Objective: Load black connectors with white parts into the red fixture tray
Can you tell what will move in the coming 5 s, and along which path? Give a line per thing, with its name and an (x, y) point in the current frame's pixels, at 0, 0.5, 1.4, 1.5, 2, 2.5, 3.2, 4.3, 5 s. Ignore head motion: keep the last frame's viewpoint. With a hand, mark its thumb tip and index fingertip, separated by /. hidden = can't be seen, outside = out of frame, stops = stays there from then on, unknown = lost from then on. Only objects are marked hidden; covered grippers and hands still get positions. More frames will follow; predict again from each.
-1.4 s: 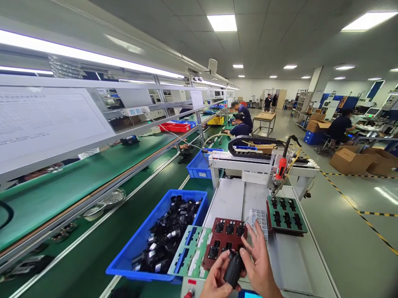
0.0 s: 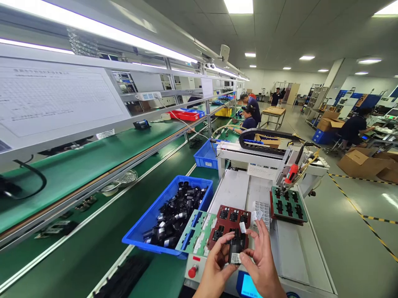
black cylindrical connector: (236, 247) (236, 246) (233, 248) (232, 247) (224, 241) (225, 243) (223, 247) (230, 248) (229, 250)
left hand: (239, 262)/(235, 236) (239, 262)/(234, 235) (236, 263)/(231, 236) (234, 265)/(231, 235) (223, 250)/(221, 237) (224, 249)/(217, 236) (224, 259)/(223, 238) (234, 262)/(225, 241) (234, 268)/(226, 241)
right hand: (246, 248)/(259, 220) (248, 248)/(263, 217) (244, 252)/(258, 229) (246, 249)/(262, 226) (250, 245)/(268, 226) (250, 240)/(270, 221) (252, 243)/(266, 220) (240, 247)/(258, 218) (239, 256)/(259, 228)

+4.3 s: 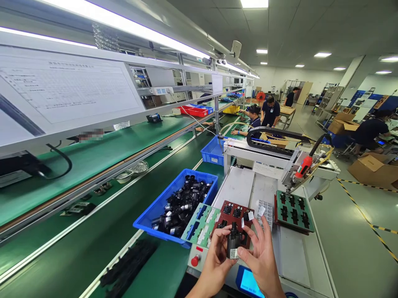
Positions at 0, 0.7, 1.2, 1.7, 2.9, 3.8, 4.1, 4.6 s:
black cylindrical connector: hidden hidden hidden (234, 231) (221, 237) (220, 239) (221, 240) (226, 241)
left hand: (237, 256)/(229, 235) (237, 262)/(230, 236) (228, 259)/(220, 238) unknown
right hand: (244, 243)/(262, 217) (242, 251)/(263, 226) (232, 246)/(249, 218) (232, 227)/(241, 212) (245, 229)/(259, 209) (242, 230)/(257, 209) (242, 234)/(255, 208) (234, 241)/(247, 214)

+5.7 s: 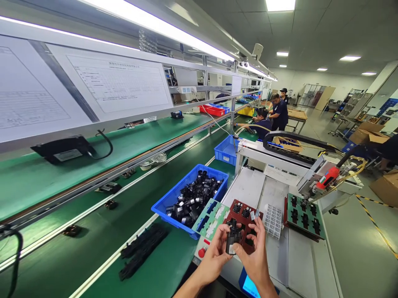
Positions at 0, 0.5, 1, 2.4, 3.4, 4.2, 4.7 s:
black cylindrical connector: hidden (231, 228) (231, 228) (232, 234) (180, 210) hidden hidden
black cylindrical connector: (256, 218) (256, 218) (256, 218) (256, 218) (254, 218) (241, 237) (237, 235)
left hand: (234, 254)/(231, 233) (202, 214)/(193, 209) (226, 239)/(230, 235) (234, 245)/(235, 225) (186, 208)/(178, 208) (237, 251)/(241, 227) (239, 248)/(235, 226)
right hand: (237, 242)/(256, 219) (230, 226)/(235, 212) (239, 214)/(251, 202) (236, 238)/(248, 218) (251, 218)/(259, 208) (251, 226)/(254, 212) (240, 235)/(242, 247)

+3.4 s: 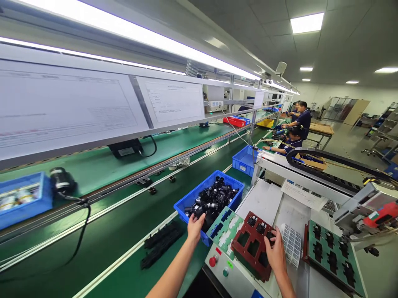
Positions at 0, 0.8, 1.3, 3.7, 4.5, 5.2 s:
black cylindrical connector: (271, 236) (256, 254) (253, 250) hidden hidden hidden
silver label sheet: (291, 244) (291, 244) (291, 244) (287, 248) (296, 250) (296, 253)
left hand: (204, 212)/(196, 211) (254, 268)/(257, 243) (255, 265)/(252, 240) (290, 235)/(293, 232) (307, 236)/(305, 240) (306, 240)/(304, 244)
right hand: (267, 236)/(276, 227) (269, 243)/(272, 229) (257, 251)/(258, 265) unknown

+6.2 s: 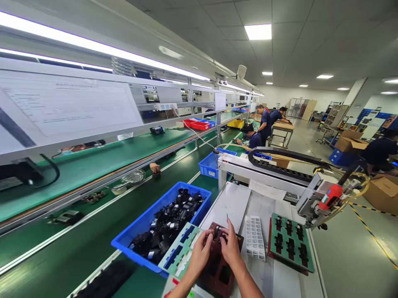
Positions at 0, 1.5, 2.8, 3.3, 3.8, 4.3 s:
black cylindrical connector: (217, 235) (203, 263) (197, 247) hidden hidden hidden
black cylindrical connector: (224, 238) (224, 238) (224, 238) (218, 236) (200, 250) (195, 260)
left hand: (213, 234)/(215, 233) (198, 275)/(199, 254) (195, 254)/(191, 241) (194, 232)/(190, 231) (188, 262)/(202, 251) (189, 282)/(189, 250)
right hand: (223, 239)/(229, 220) (201, 261)/(221, 235) (197, 254)/(214, 232) (210, 233)/(216, 222) (205, 236)/(216, 221) (195, 263)/(195, 276)

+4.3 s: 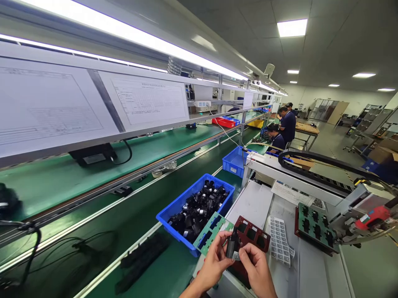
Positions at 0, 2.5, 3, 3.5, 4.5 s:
bunch of black connector housings: hidden (133, 266) (205, 239) (250, 229) (250, 231)
left hand: (235, 263)/(233, 236) (138, 272)/(141, 260) (201, 247)/(207, 233) (246, 250)/(259, 234) (244, 235)/(247, 228)

